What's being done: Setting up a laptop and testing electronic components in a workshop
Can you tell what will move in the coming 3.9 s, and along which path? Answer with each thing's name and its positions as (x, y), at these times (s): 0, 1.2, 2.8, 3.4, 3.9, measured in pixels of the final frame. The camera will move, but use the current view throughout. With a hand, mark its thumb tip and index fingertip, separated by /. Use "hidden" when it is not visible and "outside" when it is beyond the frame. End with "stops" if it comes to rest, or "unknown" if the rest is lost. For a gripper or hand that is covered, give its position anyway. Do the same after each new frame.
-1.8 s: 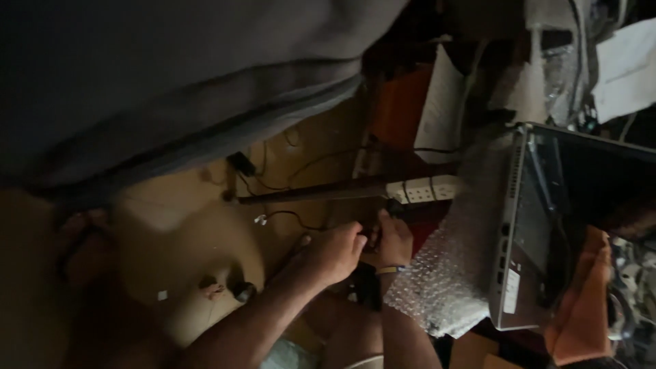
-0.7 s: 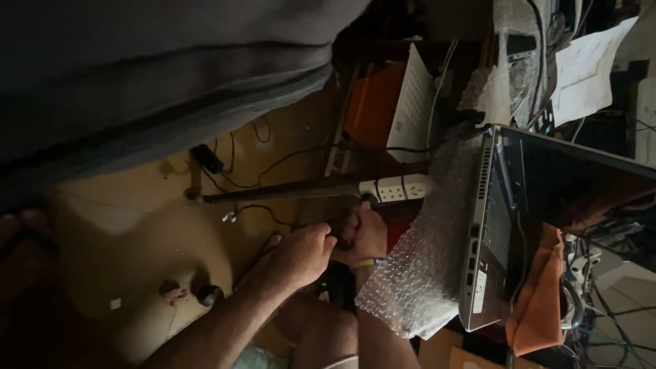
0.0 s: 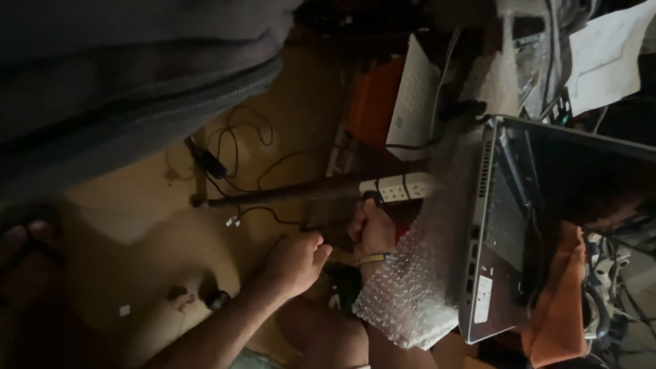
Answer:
black and silver HP laptop: (533, 210) (574, 259) outside outside (634, 301)
left hand: (330, 248)/(323, 242) (554, 207)/(531, 245) (524, 261)/(501, 209) (526, 283)/(526, 233) (516, 289)/(504, 246)
right hand: (369, 200)/(358, 206) (348, 340)/(348, 329) (520, 286)/(521, 261) (534, 208)/(527, 172) (528, 210)/(516, 173)

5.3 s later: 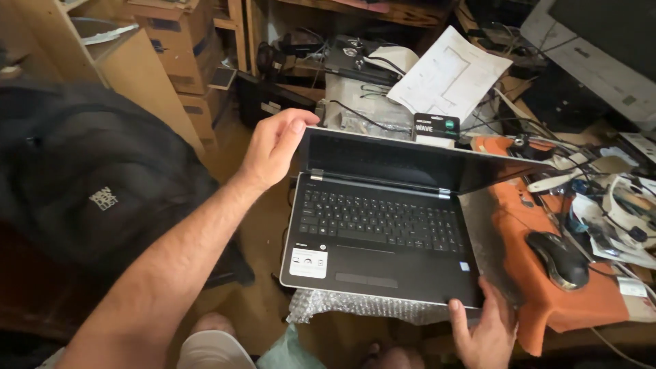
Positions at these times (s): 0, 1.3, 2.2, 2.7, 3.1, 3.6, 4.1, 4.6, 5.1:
black and silver HP laptop: (381, 205) (390, 210) (389, 193) (388, 191) (387, 194) (382, 196) stops
left hand: (302, 121)/(317, 121) (399, 162)/(429, 139) (395, 106)/(419, 83) (394, 93)/(413, 78) (410, 112)/(431, 78) (297, 295)/(302, 282) (287, 305)/(294, 283) stops

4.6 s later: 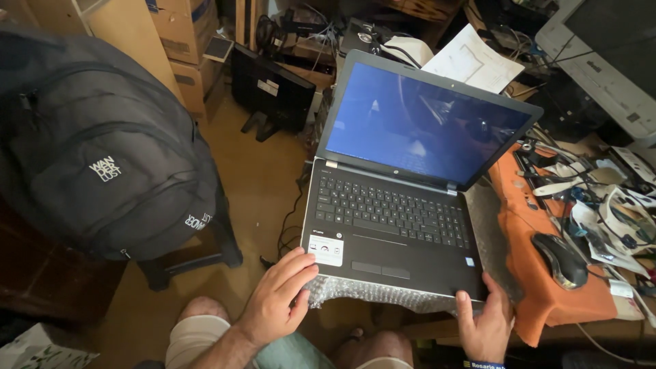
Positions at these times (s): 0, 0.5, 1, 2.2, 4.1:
left hand: (303, 286)/(316, 269) (305, 286)/(316, 268) (304, 287)/(317, 269) (302, 287)/(314, 269) outside
right hand: (463, 295)/(488, 276) (462, 295)/(487, 276) (460, 294)/(485, 275) (447, 264)/(464, 242) (448, 265)/(466, 243)

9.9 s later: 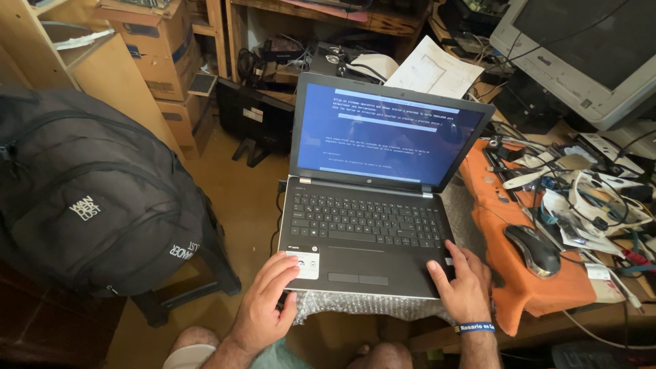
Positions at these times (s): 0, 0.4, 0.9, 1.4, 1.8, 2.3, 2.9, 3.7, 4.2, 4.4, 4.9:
black and silver HP laptop: (371, 191) (371, 190) (371, 190) (371, 190) (371, 191) (370, 191) (369, 191) (370, 190) (372, 191) (373, 192) (383, 197)

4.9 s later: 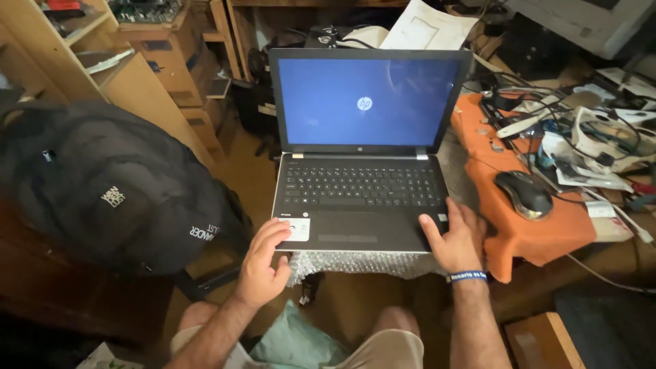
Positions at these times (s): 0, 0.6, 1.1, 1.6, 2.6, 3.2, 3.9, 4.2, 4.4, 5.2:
black and silver HP laptop: (362, 157) (357, 157) (348, 153) stops
left hand: (278, 257)/(289, 233) (278, 258)/(285, 235) (262, 253)/(276, 231) (264, 251)/(278, 228) (274, 244)/(283, 227) stops

